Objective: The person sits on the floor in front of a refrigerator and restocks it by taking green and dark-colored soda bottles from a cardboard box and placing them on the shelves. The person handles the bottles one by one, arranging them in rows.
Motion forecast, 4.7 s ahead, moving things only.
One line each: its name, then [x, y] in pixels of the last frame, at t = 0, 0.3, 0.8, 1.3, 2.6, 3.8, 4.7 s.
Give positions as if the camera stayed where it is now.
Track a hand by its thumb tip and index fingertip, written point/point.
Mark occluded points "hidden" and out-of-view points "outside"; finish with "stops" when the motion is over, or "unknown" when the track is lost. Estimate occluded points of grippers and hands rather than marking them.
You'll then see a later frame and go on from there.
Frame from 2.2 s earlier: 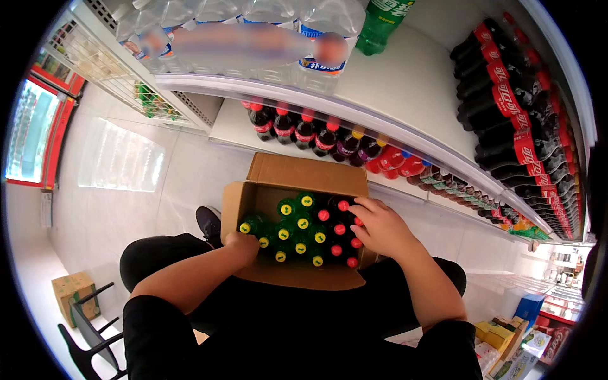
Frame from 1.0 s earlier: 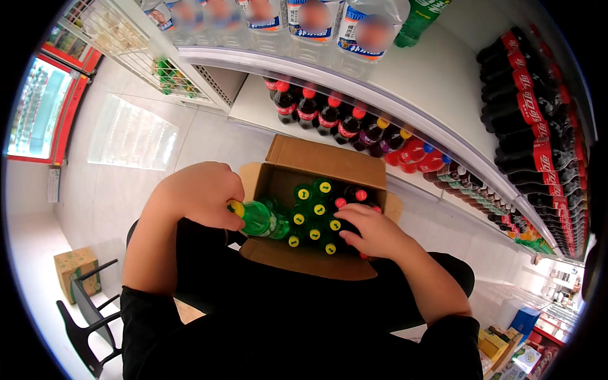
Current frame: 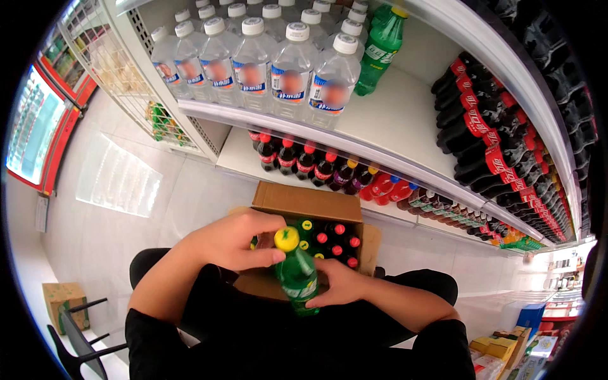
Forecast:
green Sprite bottle with yellow cap: [297, 275] [373, 199] [396, 85] [378, 70] stops
green Sprite bottle with yellow cap: [254, 250] [254, 250] [257, 247] [258, 249] [265, 253] [418, 113] [376, 87]
left hand: [282, 256]/[276, 244] [253, 229]/[249, 220] [252, 252]/[248, 241] [252, 262]/[250, 248] [257, 251]/[261, 240] [282, 240]/[279, 228] [276, 278]/[277, 265]
right hand: [307, 304]/[294, 267] [351, 227]/[362, 187] [371, 109]/[388, 88] [365, 100]/[379, 84] [312, 274]/[305, 251] [388, 127]/[411, 103] [367, 142]/[392, 112]

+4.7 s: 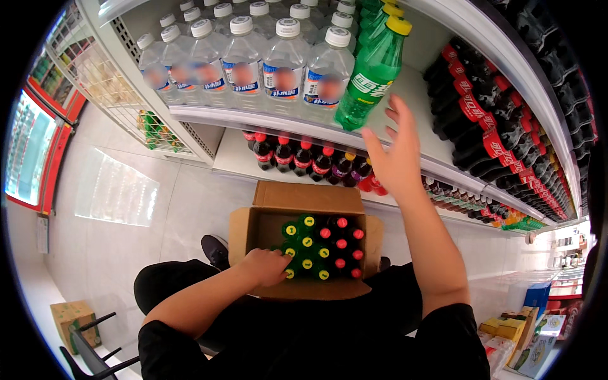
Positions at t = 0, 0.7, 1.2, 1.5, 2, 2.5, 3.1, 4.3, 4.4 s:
green Sprite bottle with yellow cap: [276, 258] [274, 261] [273, 244] [302, 233] [371, 235] [395, 198] [454, 148] [382, 41] [382, 42]
left hand: [284, 275]/[283, 262] [270, 269]/[269, 257] [268, 241]/[257, 236] [280, 213]/[276, 210] [383, 197]/[376, 190] [316, 193]/[320, 166] [320, 174]/[319, 129] [319, 187]/[322, 137] [318, 187]/[320, 137]
right hand: [365, 133]/[389, 101] [346, 240]/[344, 230] [343, 246]/[339, 235] [335, 256]/[330, 222] [342, 277]/[336, 230] [361, 234]/[365, 194] [414, 151]/[432, 127] [375, 52]/[388, 37] [372, 50]/[386, 36]

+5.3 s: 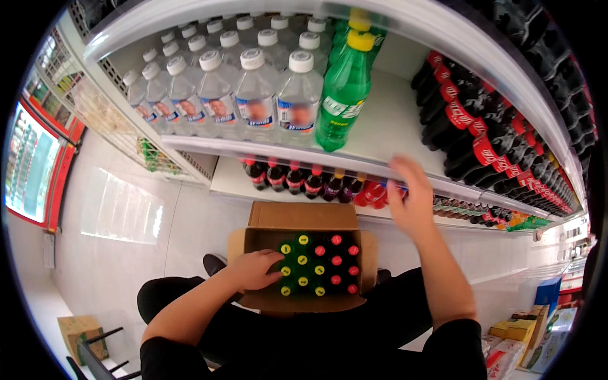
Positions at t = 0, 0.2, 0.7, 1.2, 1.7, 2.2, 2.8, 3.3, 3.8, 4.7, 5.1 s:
green Sprite bottle with yellow cap: [287, 270] [287, 270] [285, 271] [280, 259] [293, 270] [425, 178] [382, 70] [367, 57] [372, 57] [375, 78] [375, 78]
left hand: [280, 275]/[282, 256] [281, 281]/[281, 265] [284, 278]/[280, 268] [272, 255]/[262, 251] [271, 240]/[264, 246] [257, 204]/[249, 158] [250, 194]/[247, 149] [246, 196]/[250, 159] [249, 208]/[253, 177] [280, 255]/[282, 247] [285, 248]/[277, 235]
right hand: [390, 184]/[392, 164] [343, 244]/[342, 234] [331, 265]/[328, 257] [321, 277]/[314, 262] [313, 305]/[299, 270] [390, 203]/[410, 161] [370, 84]/[384, 64] [359, 80]/[370, 69] [360, 85]/[374, 73] [342, 255]/[340, 243] [327, 270]/[324, 256]

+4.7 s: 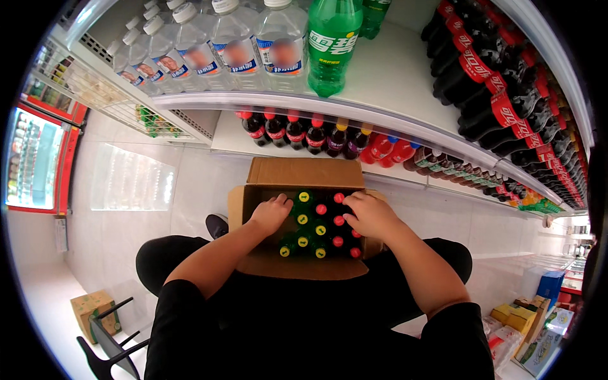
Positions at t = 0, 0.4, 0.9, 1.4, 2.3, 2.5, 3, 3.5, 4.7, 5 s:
green Sprite bottle with yellow cap: [287, 206] [284, 205] [284, 228] [420, 95] [382, 5] [380, 3] stops
green Sprite bottle with yellow cap: [304, 199] [304, 199] [304, 199] [304, 199] [304, 199] [304, 199] [304, 199] [305, 203] [307, 223] [331, 227]
left hand: [284, 215]/[285, 206] [285, 207]/[277, 193] [271, 194]/[259, 188] [248, 170]/[248, 141] [255, 168]/[258, 130] [259, 176]/[264, 141] [299, 225]/[303, 200] [301, 210]/[302, 198] [291, 187]/[293, 173] [310, 219]/[319, 187]
right hand: [346, 217]/[345, 203] [330, 231]/[327, 216] [294, 259]/[287, 220] [392, 130]/[408, 80] [365, 32]/[381, 19] [371, 40]/[386, 26] [374, 183]/[373, 173] [352, 202]/[351, 193] [328, 243]/[296, 226] [357, 205]/[308, 245]

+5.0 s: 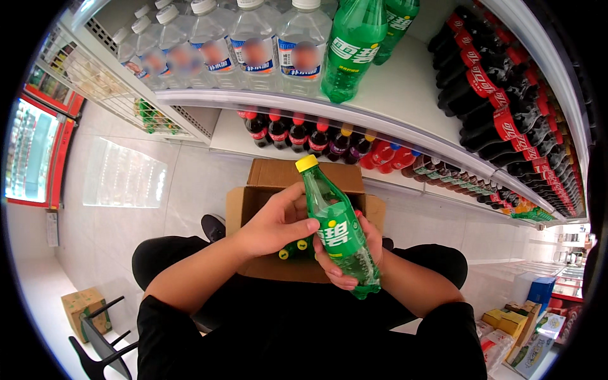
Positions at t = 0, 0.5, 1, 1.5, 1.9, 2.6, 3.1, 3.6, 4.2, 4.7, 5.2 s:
green Sprite bottle with yellow cap: [340, 231] [321, 220] [446, 161] [410, 52] [399, 41] [394, 45] stops
green Sprite bottle with yellow cap: [303, 223] [303, 223] [303, 223] [303, 223] [303, 223] [303, 223] [309, 228] [302, 225] [287, 216] [293, 235] [292, 206]
left hand: [319, 223]/[327, 191] [323, 228]/[314, 191] [302, 203]/[311, 179] [260, 155]/[256, 118] [261, 166]/[263, 132] [295, 229]/[294, 217] [310, 230]/[314, 214] [302, 217]/[308, 211] [260, 186]/[255, 183] [277, 189]/[279, 177] [292, 197]/[281, 184]
right hand: [363, 210]/[314, 249] [319, 259]/[310, 219] [396, 172]/[425, 128] [391, 69]/[409, 43] [379, 72]/[402, 50] [359, 207]/[361, 196] [343, 231]/[348, 219] [341, 233]/[343, 222] [308, 250]/[306, 209] [305, 276]/[294, 237] [305, 246]/[318, 202]

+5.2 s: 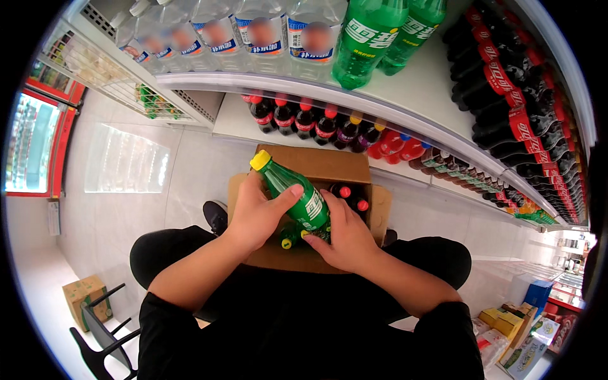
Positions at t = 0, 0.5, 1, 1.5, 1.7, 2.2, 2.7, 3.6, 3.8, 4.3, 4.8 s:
green Sprite bottle with yellow cap: [297, 197] [320, 210] [448, 76] [420, 43] stops
green Sprite bottle with yellow cap: [288, 239] [288, 239] [288, 239] [288, 239] [290, 239] [293, 237] [286, 230] [304, 218] [331, 197] [482, 135] [441, 30]
left hand: [298, 186]/[286, 172] [312, 213]/[315, 155] [303, 192]/[310, 160] [309, 219]/[318, 195] [304, 241]/[309, 221] [289, 253]/[291, 238] [283, 237]/[274, 230] [281, 179]/[283, 175] [296, 205]/[310, 171] [276, 144]/[283, 93] [275, 134]/[284, 86]
right hand: [310, 237]/[324, 192] [319, 253]/[310, 202] [409, 91]/[430, 71] [402, 77]/[411, 60] [414, 106]/[420, 84] [355, 196]/[355, 188] [349, 204]/[348, 197] [314, 260]/[304, 224] [325, 244]/[322, 206] [433, 136]/[460, 108] [416, 45]/[441, 38]

